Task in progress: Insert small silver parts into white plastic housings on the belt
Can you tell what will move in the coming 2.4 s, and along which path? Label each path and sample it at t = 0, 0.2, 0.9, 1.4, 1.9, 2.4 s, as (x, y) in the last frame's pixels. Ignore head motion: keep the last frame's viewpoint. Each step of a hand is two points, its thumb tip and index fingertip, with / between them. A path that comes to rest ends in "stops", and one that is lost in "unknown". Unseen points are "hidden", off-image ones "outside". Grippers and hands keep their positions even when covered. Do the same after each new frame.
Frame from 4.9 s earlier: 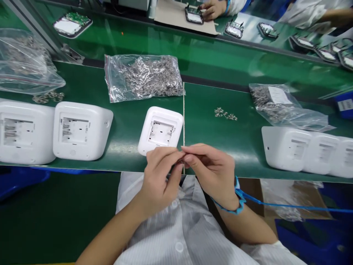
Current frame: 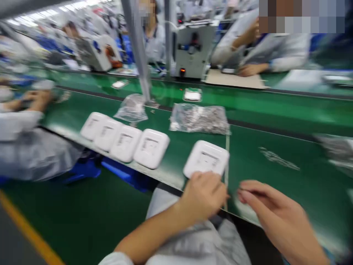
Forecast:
white plastic housing: (206, 161) (208, 161) (228, 175) (227, 175) (229, 175) (226, 173)
left hand: (229, 198)/(223, 192) (227, 186)/(217, 173) (260, 219)/(254, 207) (256, 216)/(255, 207) (252, 212)/(253, 206) (253, 212)/(253, 205)

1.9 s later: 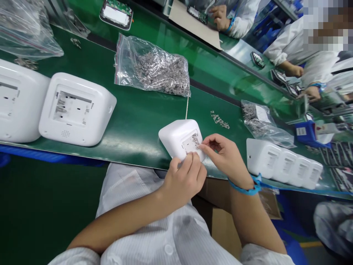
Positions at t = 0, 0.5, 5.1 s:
white plastic housing: (182, 140) (180, 139) (129, 120)
white plastic housing: (285, 165) (285, 165) (182, 127)
left hand: (197, 169)/(198, 164) (198, 169)/(198, 163) (188, 193)/(187, 194)
right hand: (200, 144)/(202, 145) (199, 145)/(204, 147) (205, 141)/(206, 135)

